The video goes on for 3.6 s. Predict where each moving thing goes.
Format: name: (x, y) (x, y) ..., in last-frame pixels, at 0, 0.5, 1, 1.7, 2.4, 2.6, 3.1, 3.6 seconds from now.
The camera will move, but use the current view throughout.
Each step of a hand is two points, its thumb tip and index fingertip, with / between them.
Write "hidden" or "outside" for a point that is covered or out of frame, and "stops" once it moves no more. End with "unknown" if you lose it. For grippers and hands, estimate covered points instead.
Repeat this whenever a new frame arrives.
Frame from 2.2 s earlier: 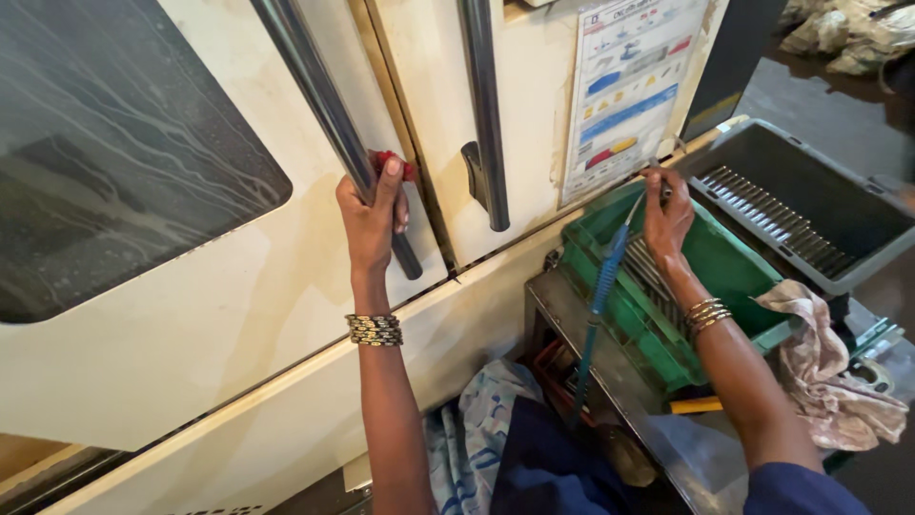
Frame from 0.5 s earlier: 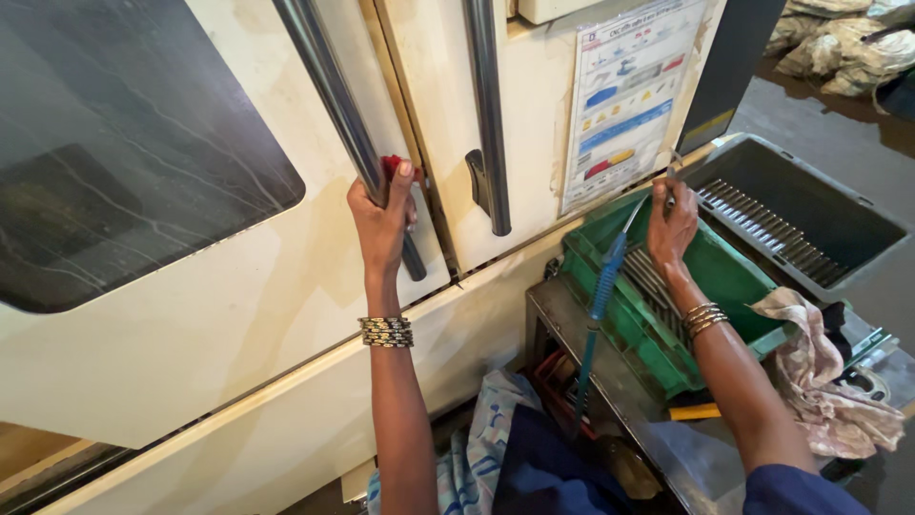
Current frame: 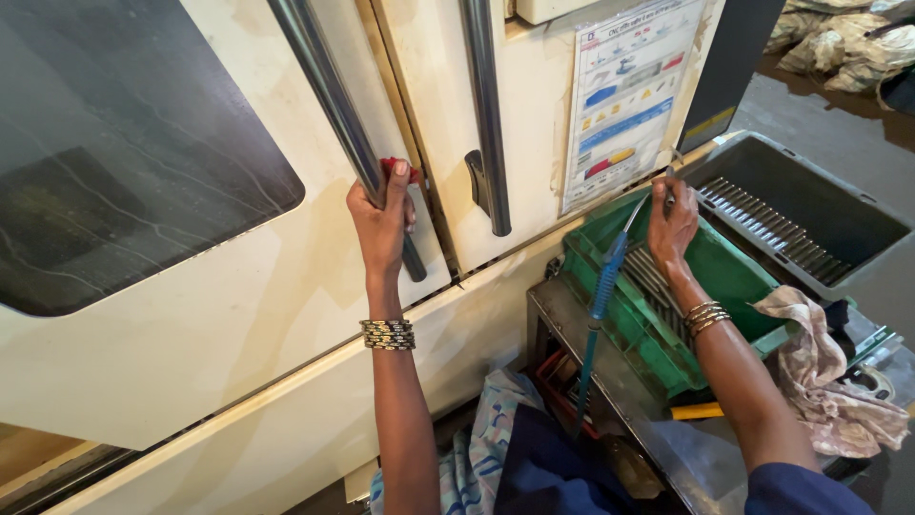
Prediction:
cream sliding machine door with window and bar handle: (209, 243) (206, 243) (177, 260) (136, 274) (151, 268) (157, 275) (116, 281) (25, 320)
short steel tube: (671, 196) (672, 199) (672, 197) (658, 190) (669, 196) (687, 201) (566, 192) (347, 176)
left hand: (401, 165)/(408, 175) (400, 162)/(406, 177) (362, 172)/(372, 190) (321, 179)/(337, 198) (338, 178)/(348, 198) (342, 179)/(344, 200) (313, 181)/(317, 193) (213, 186)/(250, 198)
right hand: (658, 183)/(660, 183) (660, 186)/(663, 187) (661, 184)/(662, 185) (647, 177)/(647, 178) (659, 181)/(660, 182) (680, 188)/(678, 189) (706, 177)/(708, 179) (339, 176)/(324, 175)

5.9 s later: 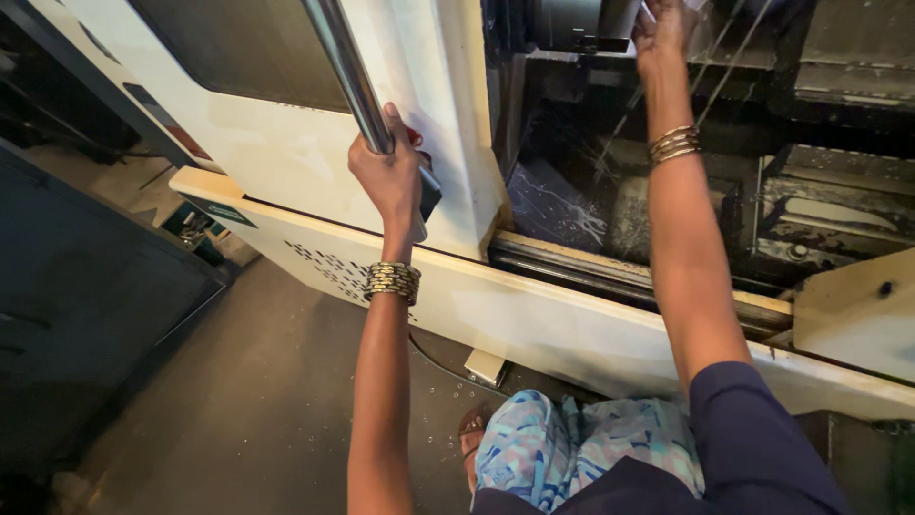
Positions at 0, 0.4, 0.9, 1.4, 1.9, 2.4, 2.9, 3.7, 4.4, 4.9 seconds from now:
cream sliding machine door with window and bar handle: (293, 100) (294, 100) (292, 99) (287, 100) (294, 94) (326, 109) (355, 103) (506, 130) (569, 137) (575, 144)
short steel tube: hidden hidden hidden hidden hidden hidden hidden (758, 247) outside outside
left hand: (394, 105)/(410, 137) (391, 105)/(407, 138) (390, 105)/(405, 139) (389, 105)/(404, 138) (392, 100)/(408, 132) (372, 97)/(388, 122) (474, 114)/(483, 145) (760, 184)/(756, 192) (873, 199)/(835, 237) (885, 201)/(833, 238)

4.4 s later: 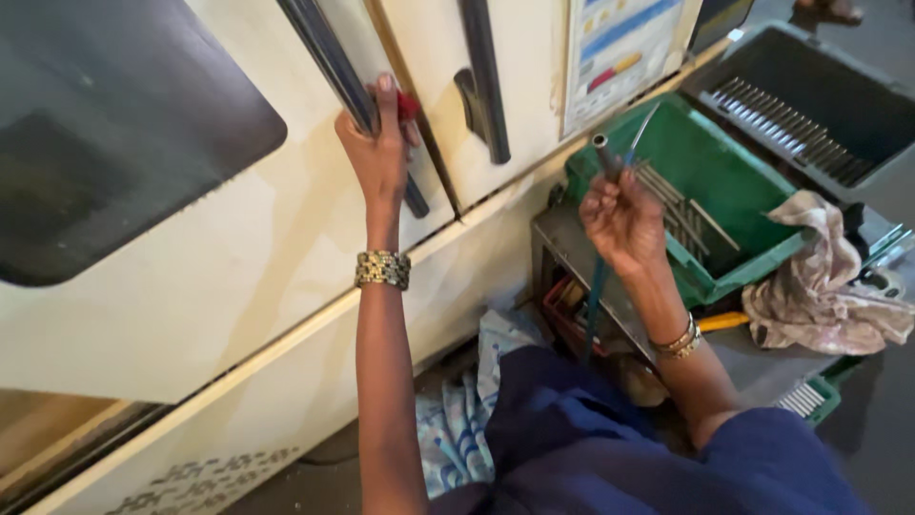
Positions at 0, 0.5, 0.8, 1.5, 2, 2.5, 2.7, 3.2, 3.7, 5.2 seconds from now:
short steel tube: (609, 160) (603, 179) (553, 210) (690, 73) (725, 88) (711, 90) (711, 93) (709, 96) (702, 98) (700, 103)
left hand: (388, 80)/(407, 116) (388, 76)/(404, 118) (386, 80)/(404, 119) (385, 82)/(402, 117) (375, 98)/(397, 120) (337, 35)/(448, 83) (342, 42)/(451, 91) (382, 103)/(423, 91) (393, 99)/(418, 90) (395, 91)/(417, 95)
right hand: (632, 176)/(616, 168) (633, 165)/(611, 170) (554, 205)/(536, 216) (693, 66)/(677, 72) (722, 68)/(725, 72) (709, 73)/(713, 77) (708, 75)/(713, 79) (704, 80)/(709, 84) (698, 84)/(704, 86) (695, 87)/(704, 94)

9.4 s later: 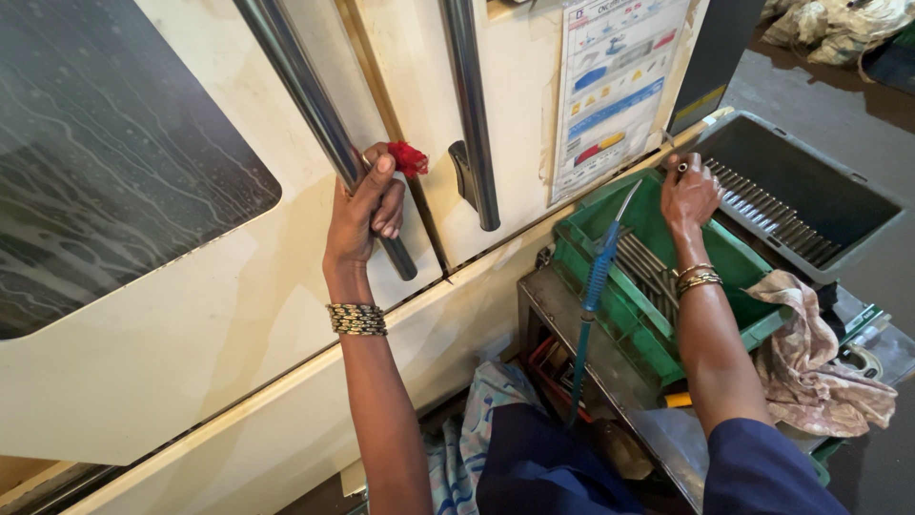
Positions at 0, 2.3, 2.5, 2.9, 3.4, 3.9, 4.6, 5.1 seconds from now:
cream sliding machine door with window and bar handle: (190, 250) (107, 266) (101, 271) (112, 274) (112, 294) (111, 298) (113, 297) (113, 291)
short steel tube: hidden hidden hidden (330, 38) (345, 50) hidden hidden (353, 49)
short steel tube: (681, 172) (602, 96) (486, 108) (368, 50) (365, 54) (359, 52) (321, 56) (320, 53)
left hand: (386, 151)/(397, 171) (201, 124)/(201, 135) (199, 135)/(204, 153) (202, 162)/(207, 181) (201, 197)/(208, 219) (189, 211)/(194, 233) (193, 210)/(202, 233) (200, 197)/(211, 221)
right hand: (673, 155)/(681, 163) (606, 104)/(602, 103) (486, 111)/(479, 111) (334, 13)/(338, 42) (372, 9)/(357, 32) (360, 14)/(348, 31) (337, 30)/(341, 36) (337, 62)/(326, 42)

